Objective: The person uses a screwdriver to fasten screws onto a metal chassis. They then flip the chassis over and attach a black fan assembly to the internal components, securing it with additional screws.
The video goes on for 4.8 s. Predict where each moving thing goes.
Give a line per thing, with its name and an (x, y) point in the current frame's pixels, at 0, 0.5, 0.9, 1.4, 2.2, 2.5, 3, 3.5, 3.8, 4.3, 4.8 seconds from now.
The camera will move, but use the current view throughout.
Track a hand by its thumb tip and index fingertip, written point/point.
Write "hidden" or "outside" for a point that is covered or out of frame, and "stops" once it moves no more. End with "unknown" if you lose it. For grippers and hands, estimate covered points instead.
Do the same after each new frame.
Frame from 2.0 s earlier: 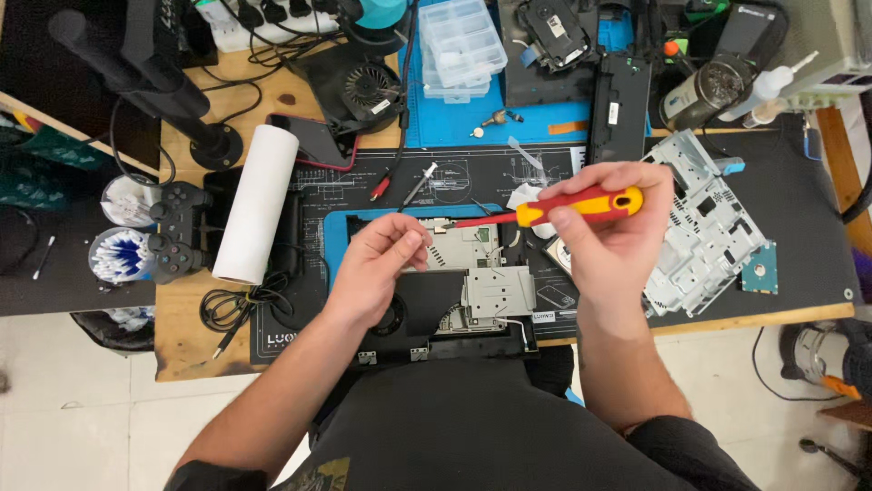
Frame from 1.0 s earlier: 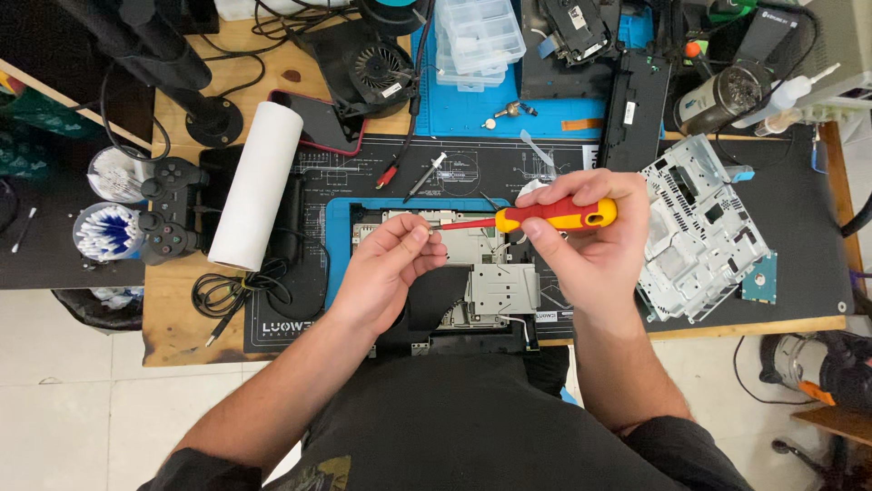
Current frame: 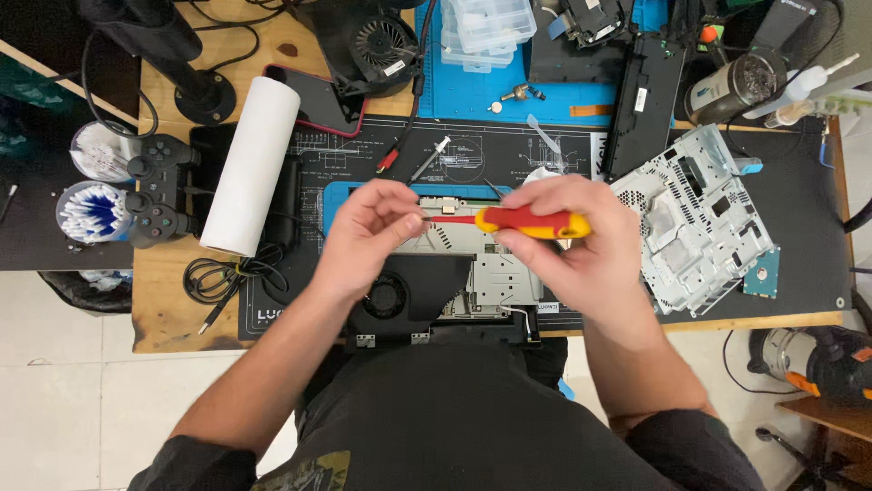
red and yellow screwdriver: (510, 221) (450, 209) (438, 205) (428, 212) (426, 208) (422, 210) (420, 213) (419, 215) (417, 218) stops
left hand: (421, 219)/(415, 197) (394, 227)/(415, 187) (391, 236)/(419, 192) (393, 237)/(419, 198) (425, 227)/(415, 181) (425, 222)/(416, 175) (420, 226)/(412, 181) (431, 234)/(413, 164) (432, 241)/(412, 162) (422, 224)/(423, 159) (424, 230)/(420, 168)
right hand: (498, 233)/(543, 205) (452, 218)/(448, 195) (439, 219)/(427, 192) (427, 222)/(418, 201) (418, 224)/(446, 200) (432, 220)/(447, 203) (445, 216)/(451, 211) (443, 209)/(447, 208) (444, 209)/(444, 209) (431, 215)/(447, 218) (431, 213)/(441, 210)

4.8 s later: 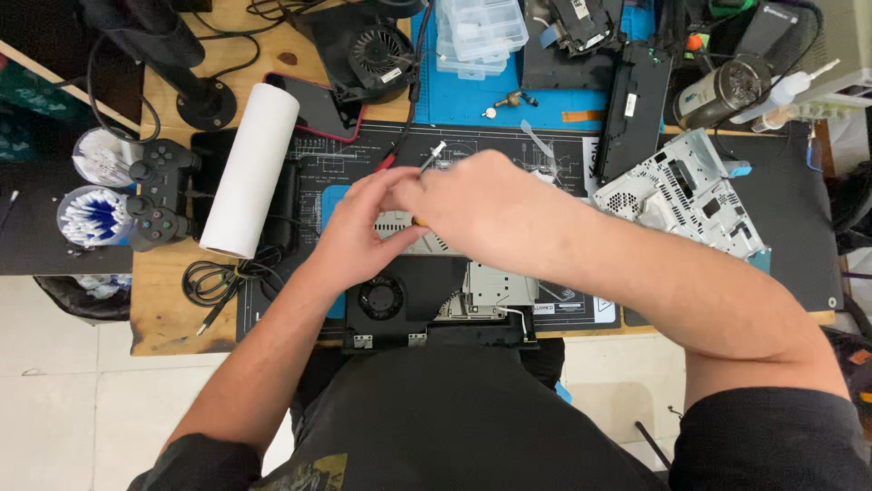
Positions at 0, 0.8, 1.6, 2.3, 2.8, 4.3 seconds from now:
red and yellow screwdriver: (417, 221) hidden (313, 180) (529, 113) (580, 152) (548, 212)
left hand: (420, 230)/(417, 169) (415, 235)/(429, 177) (337, 192)/(319, 165) (439, 108)/(459, 96) (481, 103)/(467, 103) (426, 192)/(437, 189)
right hand: (427, 211)/(437, 209) (439, 221)/(465, 225) (358, 294)/(410, 298) (536, 86)/(539, 79) (615, 104)/(616, 127) (552, 214)/(609, 217)

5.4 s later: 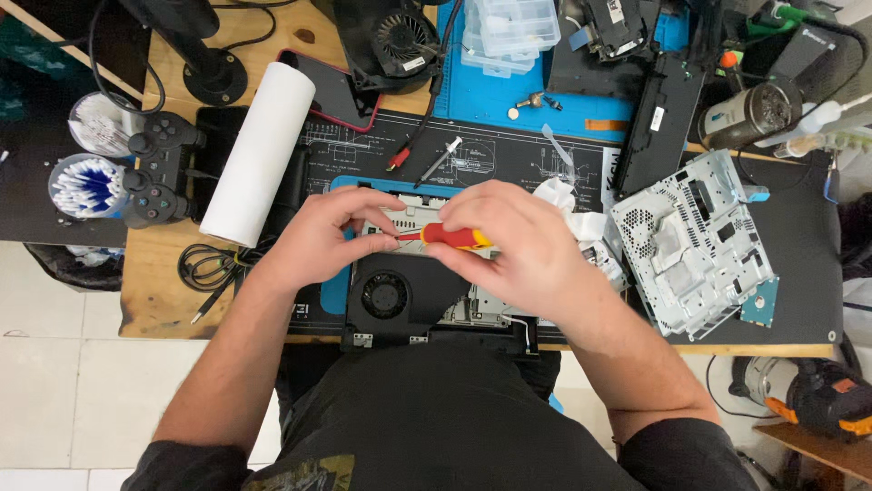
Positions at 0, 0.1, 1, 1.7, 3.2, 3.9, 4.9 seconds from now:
red and yellow screwdriver: (444, 236) (431, 230) (399, 226) hidden (431, 208) (452, 209) (463, 214)
small metal screw: (395, 237) (390, 236) hidden hidden (360, 236) (375, 247) (378, 252)
left hand: (395, 238)/(404, 208) (390, 239)/(401, 206) (365, 236)/(387, 199) (360, 241)/(382, 207) (352, 239)/(361, 230) (376, 249)/(370, 242) (379, 259)/(369, 249)
right hand: (432, 240)/(444, 228) (418, 233)/(428, 224) (388, 230)/(390, 219) (385, 250)/(381, 243) (429, 219)/(441, 200) (459, 218)/(482, 192) (472, 237)/(498, 189)

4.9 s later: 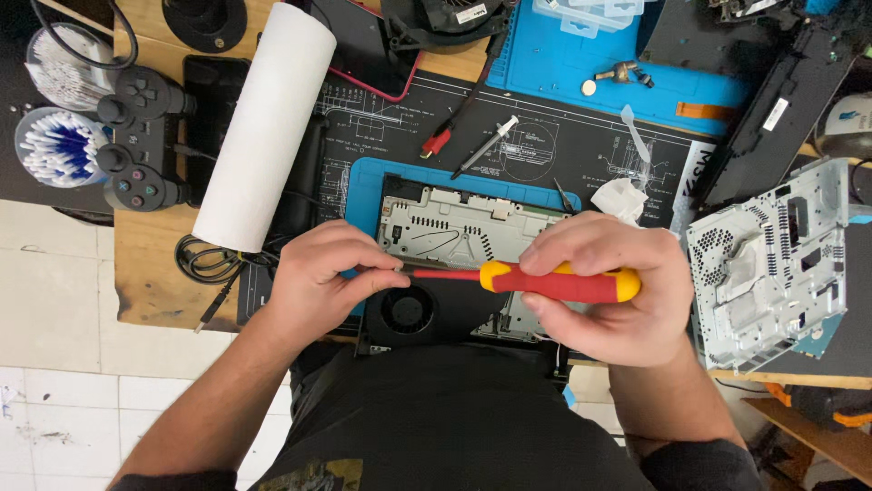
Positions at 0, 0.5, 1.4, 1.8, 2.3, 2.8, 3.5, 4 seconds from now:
red and yellow screwdriver: (525, 278) (517, 287) (455, 256) (443, 255) (412, 297) (403, 286) hidden hidden
small metal screw: (406, 273) (408, 274) (403, 248) (401, 247) hidden hidden hidden hidden
left hand: (407, 282)/(396, 269) (411, 285)/(404, 273) (355, 243)/(350, 220) (355, 242)/(349, 220) (394, 290)/(404, 231) (413, 293)/(420, 235) (417, 289)/(401, 236) (418, 293)/(395, 236)
right hand: (530, 301)/(582, 266) (522, 306)/(550, 271) (444, 263)/(449, 246) (436, 264)/(436, 245) (426, 303)/(389, 273) (437, 301)/(411, 284) (451, 292)/(429, 300) (490, 292)/(479, 336)

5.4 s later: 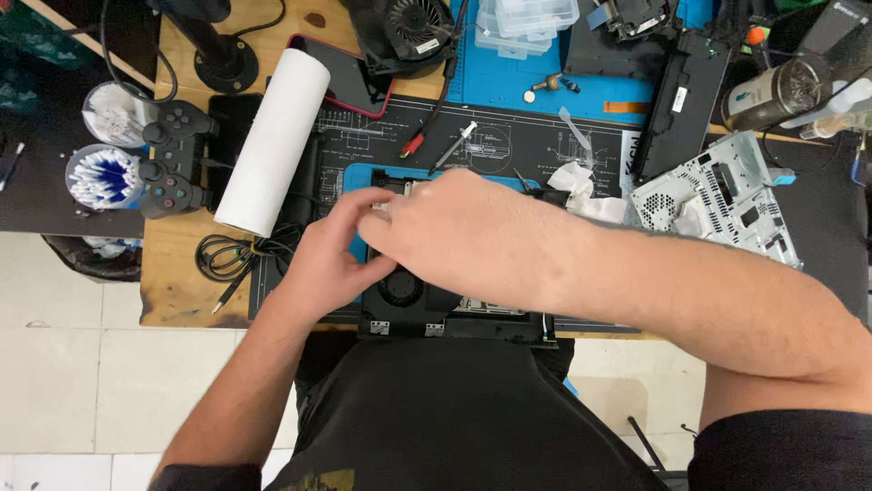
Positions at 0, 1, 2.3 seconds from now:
left hand: (395, 256)/(390, 199) (398, 242)/(393, 237) (461, 217)/(461, 203)
right hand: (437, 234)/(411, 239) (414, 227)/(415, 235) (496, 206)/(457, 201)

